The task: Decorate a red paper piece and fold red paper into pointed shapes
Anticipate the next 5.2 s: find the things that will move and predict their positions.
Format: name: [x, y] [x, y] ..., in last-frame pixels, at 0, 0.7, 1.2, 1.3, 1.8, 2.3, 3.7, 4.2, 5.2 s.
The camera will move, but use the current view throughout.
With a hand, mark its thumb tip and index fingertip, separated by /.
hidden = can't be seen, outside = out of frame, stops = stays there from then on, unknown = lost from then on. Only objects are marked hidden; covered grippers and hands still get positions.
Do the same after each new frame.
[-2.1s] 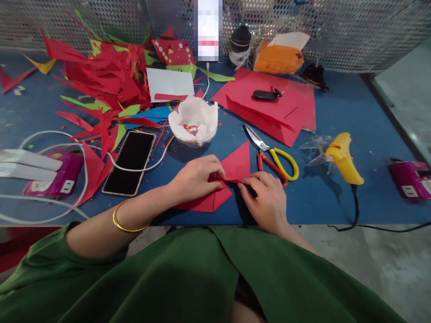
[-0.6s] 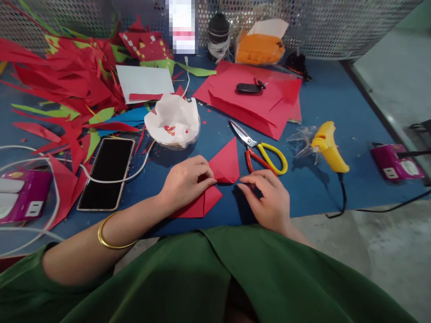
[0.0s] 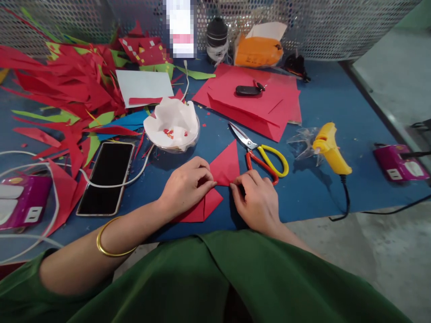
folded red paper piece: [217, 180] [216, 181] [216, 181] [216, 181] [222, 177] [225, 175] [223, 178] [222, 176] [220, 176]
left hand: [213, 181]/[210, 185] [209, 178]/[208, 183] [212, 181]/[211, 185] [211, 180]/[211, 184] [216, 193]/[223, 189] [213, 201]/[222, 188] [207, 199]/[220, 181] [202, 200]/[217, 180] [205, 201]/[221, 181]
right hand: [233, 183]/[235, 187] [233, 184]/[235, 188] [233, 184]/[235, 188] [234, 183]/[236, 188] [242, 185]/[240, 188] [225, 212]/[221, 187] [244, 191]/[247, 167] [236, 173]/[235, 172] [222, 215]/[222, 185]

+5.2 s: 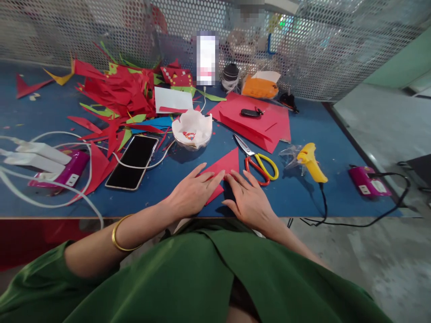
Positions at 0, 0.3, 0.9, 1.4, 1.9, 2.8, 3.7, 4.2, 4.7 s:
folded red paper piece: [224, 170] [224, 170] [221, 171] [217, 174] [209, 151] [225, 173] [223, 175] stops
left hand: [209, 189]/[223, 175] [210, 188]/[223, 174] [211, 180]/[219, 170] [215, 196]/[215, 180] [203, 166]/[214, 163] [216, 183]/[219, 183] [215, 179]/[215, 177] [212, 180]/[212, 181] [207, 180]/[208, 178]
right hand: [222, 201]/[224, 178] [227, 203]/[230, 181] [233, 179]/[228, 178] [233, 177]/[229, 179] [238, 159]/[234, 160] [230, 199]/[232, 197] [226, 180]/[227, 182] stops

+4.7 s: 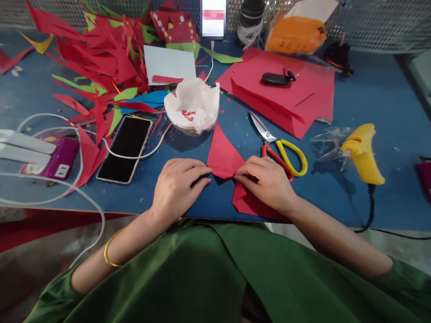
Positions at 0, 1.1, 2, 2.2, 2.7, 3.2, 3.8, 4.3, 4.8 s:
left hand: [210, 175]/[212, 172] [208, 171]/[212, 170] [214, 169]/[213, 172] [214, 169]/[213, 173] [222, 181]/[231, 175] [225, 190]/[231, 175] [226, 191]/[233, 176] [221, 197]/[224, 175] [232, 203]/[232, 172]
right hand: [235, 174]/[237, 178] [237, 174]/[238, 178] [236, 173]/[239, 178] [237, 173]/[240, 178] [237, 174]/[241, 179] [250, 197]/[236, 175] [239, 207]/[230, 178] [240, 203]/[232, 180] [241, 203]/[232, 179]

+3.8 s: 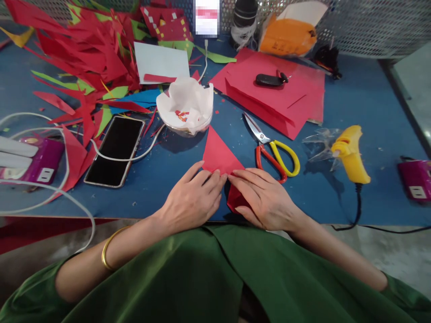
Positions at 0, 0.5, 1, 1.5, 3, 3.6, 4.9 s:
folded red paper piece: [226, 166] [226, 168] [228, 165] [226, 167] [245, 144] [243, 126] [251, 162]
yellow hot glue gun: [350, 153] [350, 153] [350, 153] [350, 153] [350, 153] [350, 153] [400, 143]
left hand: [221, 193]/[228, 178] [217, 199]/[218, 176] [227, 205]/[227, 174] [221, 202]/[222, 177] [236, 108]/[219, 91] [230, 123]/[235, 128] [244, 142]/[249, 141]
right hand: [234, 208]/[225, 179] [235, 205]/[227, 181] [236, 204]/[227, 181] [238, 199]/[226, 179] [259, 123]/[263, 114] [247, 140]/[252, 128] [323, 152]/[315, 138]

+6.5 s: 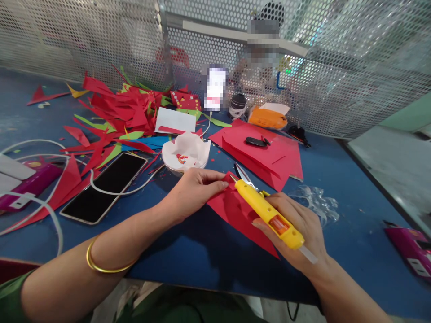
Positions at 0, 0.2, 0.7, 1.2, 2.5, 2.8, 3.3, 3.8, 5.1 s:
folded red paper piece: [230, 205] [230, 205] [231, 205] [230, 205] [235, 200] [232, 198] [224, 194] [238, 203] [234, 193]
yellow hot glue gun: [268, 214] [268, 215] [269, 215] [269, 215] [300, 200] [336, 184] [325, 198] [331, 210] [331, 210]
right hand: [253, 216]/[262, 213] [253, 216]/[262, 213] [254, 216]/[264, 214] [255, 216]/[265, 213] [278, 204]/[276, 204] [322, 190]/[315, 189] [320, 207]/[327, 205] [278, 205]/[273, 205] [275, 206]/[271, 208]

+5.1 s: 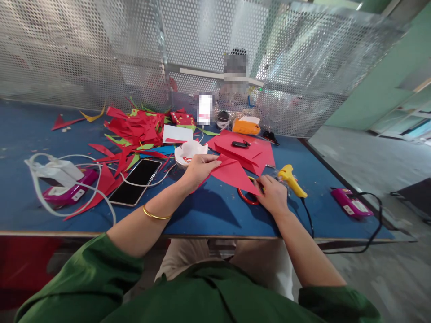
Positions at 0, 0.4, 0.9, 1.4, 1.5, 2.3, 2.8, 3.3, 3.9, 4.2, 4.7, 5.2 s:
folded red paper piece: [228, 171] [228, 172] [231, 180] [229, 178] [230, 181] [234, 186] [235, 187] [236, 189] stops
left hand: [222, 162]/[227, 161] [223, 163]/[227, 162] [226, 168]/[229, 166] [223, 167]/[229, 166] [224, 169]/[230, 168] [229, 165]/[232, 173] [233, 175]/[228, 183] [232, 177]/[231, 183] [231, 175]/[229, 181] [231, 175]/[229, 182] [233, 179]/[229, 185] [231, 179]/[229, 185]
right hand: [256, 181]/[255, 185] [252, 183]/[252, 187] [253, 175]/[249, 179] [234, 164]/[232, 166] [234, 167]/[233, 169] [238, 173]/[236, 172] [240, 171]/[235, 172] [234, 175]/[234, 173] [231, 181]/[231, 173] [233, 180]/[231, 172] [235, 173]/[236, 169] [231, 184]/[231, 177]

